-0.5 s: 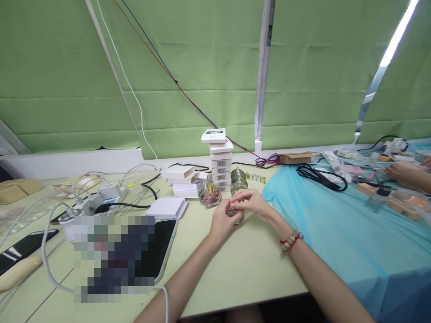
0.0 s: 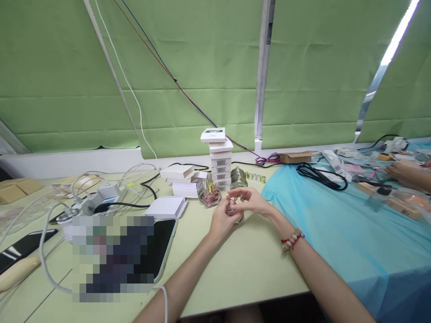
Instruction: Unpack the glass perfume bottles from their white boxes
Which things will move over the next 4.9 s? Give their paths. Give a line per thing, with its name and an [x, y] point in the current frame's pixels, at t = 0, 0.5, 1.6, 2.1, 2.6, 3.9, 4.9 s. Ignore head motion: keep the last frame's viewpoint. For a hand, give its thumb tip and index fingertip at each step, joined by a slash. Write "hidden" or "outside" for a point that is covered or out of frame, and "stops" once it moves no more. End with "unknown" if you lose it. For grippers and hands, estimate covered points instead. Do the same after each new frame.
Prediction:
small gold bottle cap: [232, 203] [233, 203] hidden hidden hidden [255, 193] [256, 194]
left hand: [239, 211]/[238, 201] [239, 211]/[239, 204] [240, 211]/[238, 208] [243, 209]/[241, 198] [242, 209]/[241, 201] [234, 200]/[235, 202] [232, 198]/[237, 201]
right hand: [232, 208]/[227, 195] [232, 208]/[226, 197] [231, 209]/[228, 198] [233, 204]/[227, 194] [230, 206]/[231, 199] [252, 201]/[252, 191] [254, 199]/[253, 191]

